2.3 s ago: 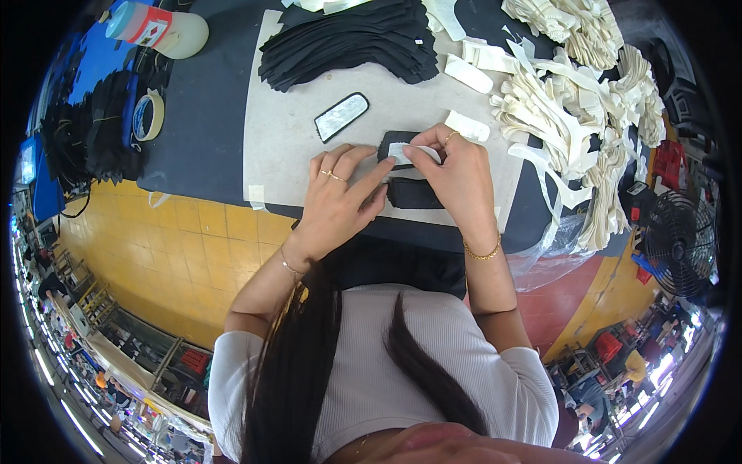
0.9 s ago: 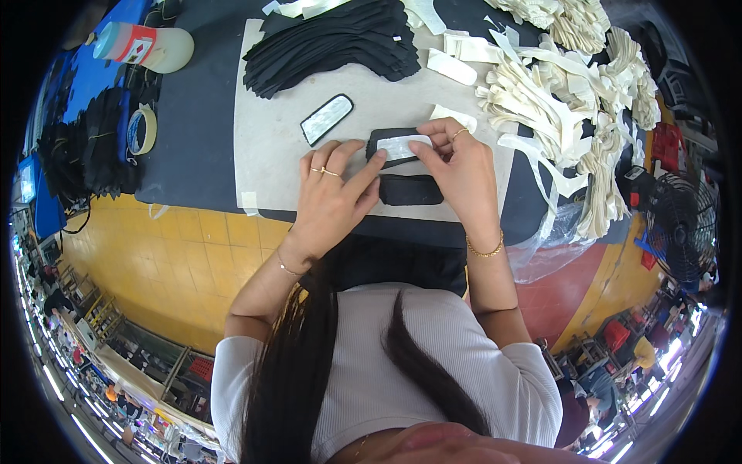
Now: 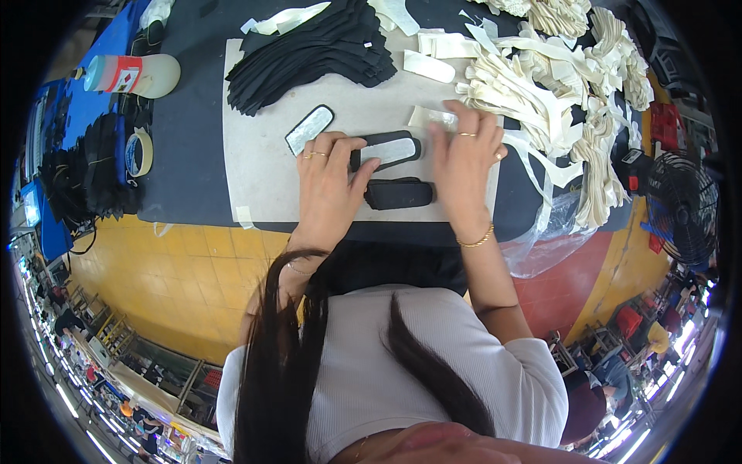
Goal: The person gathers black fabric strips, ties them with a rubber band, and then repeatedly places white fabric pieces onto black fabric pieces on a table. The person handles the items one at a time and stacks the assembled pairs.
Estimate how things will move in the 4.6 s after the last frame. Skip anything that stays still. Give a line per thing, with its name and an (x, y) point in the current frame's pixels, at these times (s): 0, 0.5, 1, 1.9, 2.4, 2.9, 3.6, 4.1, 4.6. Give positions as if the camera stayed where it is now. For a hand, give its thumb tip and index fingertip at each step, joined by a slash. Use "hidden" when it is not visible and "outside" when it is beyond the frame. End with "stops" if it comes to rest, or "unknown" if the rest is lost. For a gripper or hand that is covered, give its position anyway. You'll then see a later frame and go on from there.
black rounded fabric piece: (386, 150) (376, 159) (286, 131) stops
white fabric piece: (387, 151) (381, 156) (286, 131) stops
white fabric piece: (431, 118) (430, 119) (403, 147) (394, 147) (395, 149) (393, 152) (393, 147) stops
black rounded fabric piece: hidden (371, 145) (371, 145) (371, 145) (381, 139) (389, 140) (388, 146) (389, 144) (397, 147)
left hand: (372, 163)/(359, 149) (368, 161)/(355, 151) (333, 168)/(320, 147) (379, 199)/(375, 161) (373, 192)/(375, 158) (372, 191)/(374, 157) (371, 190)/(374, 156) (372, 186)/(372, 158) (384, 160)/(378, 137)
right hand: (424, 128)/(444, 102) (434, 130)/(439, 110) (400, 147)/(408, 139) (389, 146)/(403, 142) (400, 146)/(417, 142) (409, 154)/(423, 151) (416, 142)/(425, 140) (392, 137)/(414, 120) (434, 78)/(433, 56)

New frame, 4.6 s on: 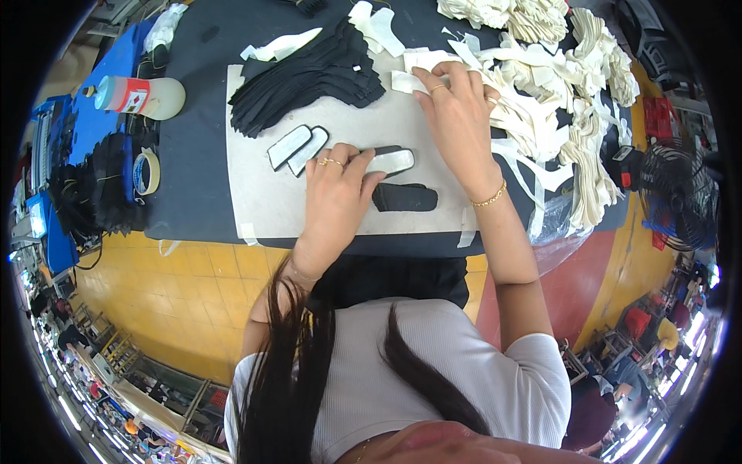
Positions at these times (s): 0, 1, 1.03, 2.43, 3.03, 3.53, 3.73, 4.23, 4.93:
white fabric piece: (391, 162) (296, 132) stops
black rounded fabric piece: (388, 162) (296, 132) stops
small stack of white fabric pieces: (412, 82) (401, 111) (401, 111) (395, 115) (382, 115) stops
white fabric piece: hidden hidden hidden (453, 137) (445, 170) (412, 190) (404, 197) (404, 219) (417, 238)
left hand: (379, 176)/(371, 154) (378, 135)/(371, 100) (383, 134)/(375, 99) (377, 112)/(364, 94) (385, 146)/(375, 126) (395, 189)/(383, 190) (391, 200)/(377, 200) (391, 223)/(377, 203) (397, 246)/(400, 236)
right hand: (421, 95)/(419, 75) (419, 118)/(422, 110) (416, 121)/(420, 112) (487, 143)/(488, 132) (439, 153)/(442, 129) (408, 184)/(408, 175) (403, 195)/(403, 190) (410, 212)/(411, 208) (419, 234)/(428, 230)

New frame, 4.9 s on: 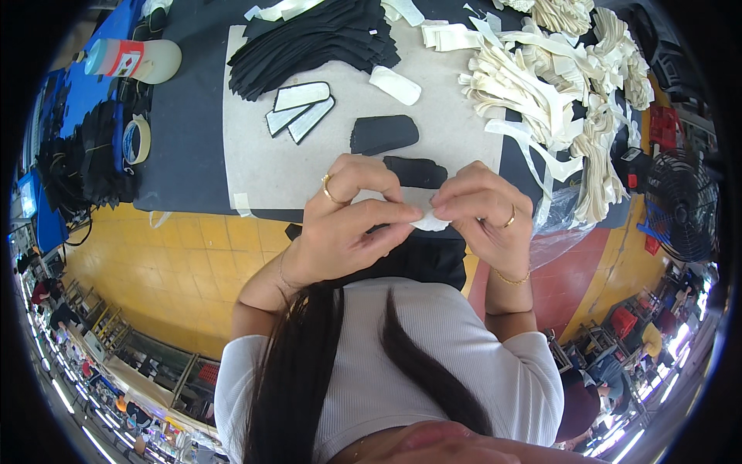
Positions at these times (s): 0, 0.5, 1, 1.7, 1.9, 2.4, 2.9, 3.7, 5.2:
white fabric piece: (428, 217) (436, 219) (425, 226) (382, 139) (376, 139) (378, 138) (378, 137) (379, 135) (386, 134)
left hand: (405, 224)/(410, 213) (405, 239)/(402, 212) (410, 230)/(404, 223) (355, 185)/(355, 163) (358, 187)/(357, 164) (360, 188)/(360, 160) (361, 184)/(364, 152) (361, 153)/(354, 149) (366, 180)/(375, 153)
right hand: (431, 213)/(442, 209) (447, 219)/(454, 217) (438, 241)/(437, 234) (373, 136)/(382, 135) (366, 137)/(377, 135) (369, 136)/(381, 131) (370, 136)/(382, 130) (369, 132)/(380, 128) (403, 125)/(408, 109)

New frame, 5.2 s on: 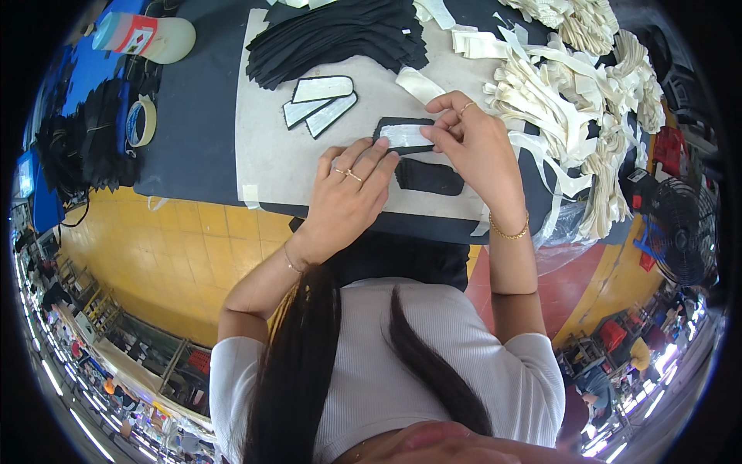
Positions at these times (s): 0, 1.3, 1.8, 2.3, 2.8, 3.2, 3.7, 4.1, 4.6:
small stack of white fabric pieces: (420, 86) (420, 86) (420, 86) (420, 88) (421, 107) (419, 158) (425, 163) (442, 222) (436, 156)
white fabric piece: (407, 136) (404, 132) (404, 132) (408, 130) (324, 94) stops
black rounded fabric piece: (405, 135) (400, 132) (403, 133) (407, 132) (324, 94) stops
left hand: (381, 180)/(393, 154) (391, 174)/(397, 140) (373, 161)/(376, 126) (390, 141)/(389, 114) (313, 103)/(299, 87) (399, 142)/(408, 129) (415, 178)/(417, 147) (417, 195)/(421, 183) (407, 137)/(401, 125)
right hand: (424, 129)/(429, 113) (424, 126)/(431, 114) (420, 117)/(437, 105) (433, 106)/(440, 87) (430, 115)/(437, 105) (434, 149)/(436, 142) (439, 167)/(448, 158) (439, 194)/(435, 176) (565, 238)/(568, 235)

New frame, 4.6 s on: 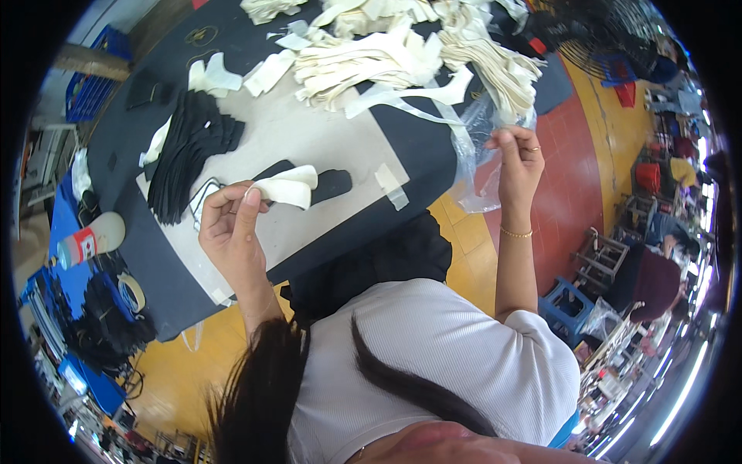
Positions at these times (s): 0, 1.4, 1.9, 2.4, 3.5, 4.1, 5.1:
small stack of white fabric pieces: (286, 187) (276, 129) (256, 140) stops
white fabric piece: hidden (259, 138) (296, 191) (287, 207) (298, 196) (301, 193) (297, 201)
black rounded fabric piece: (332, 183) (332, 183) (332, 183) (332, 183) (320, 192) (313, 191) (303, 201)
left hand: (254, 194)/(245, 189) (253, 149)/(256, 141) (308, 205)/(294, 177) (325, 230)/(307, 214) (334, 236)/(319, 209) (333, 231)/(318, 209) (328, 215)/(306, 195)
right hand: (493, 140)/(494, 134) (310, 121)/(307, 112) (327, 176)/(330, 170) (314, 192)/(312, 174) (342, 178)/(337, 154) (322, 185)/(324, 144) (370, 155)/(374, 135)

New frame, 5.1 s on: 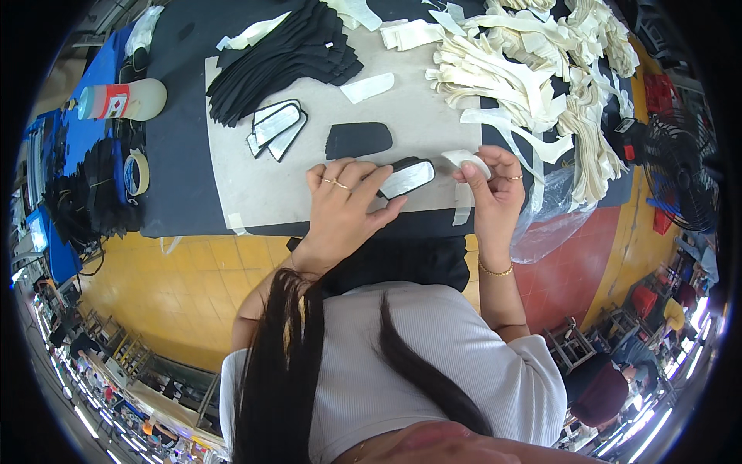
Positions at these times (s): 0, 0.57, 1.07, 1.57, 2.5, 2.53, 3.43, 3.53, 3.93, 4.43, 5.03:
white fabric piece: (407, 179) (272, 183) stops
black rounded fabric piece: (406, 180) (272, 183) stops
white fabric piece: (466, 161) (406, 177) (397, 176) (401, 173) (404, 173) (405, 173) (268, 181) stops
black rounded fabric piece: hidden (385, 177) (385, 177) (396, 175) (404, 174) (405, 175) (268, 181) stops
left hand: (392, 196)/(385, 168) (282, 200)/(260, 179) (382, 232)/(380, 198) (388, 227)/(388, 190) (396, 215)/(393, 185) (398, 213)/(394, 181) (279, 194)/(263, 175) (323, 208)/(315, 182) (374, 217)/(378, 193) (381, 220)/(388, 187) (382, 217)/(389, 184)
right hand: (464, 166)/(475, 150) (403, 169)/(410, 167) (390, 167)/(400, 162) (403, 166)/(410, 153) (434, 139)/(448, 115) (442, 134)/(452, 112) (425, 161)/(432, 147) (423, 166)/(435, 157) (420, 171)/(438, 166) (419, 171)/(434, 170) (424, 169)/(448, 156)

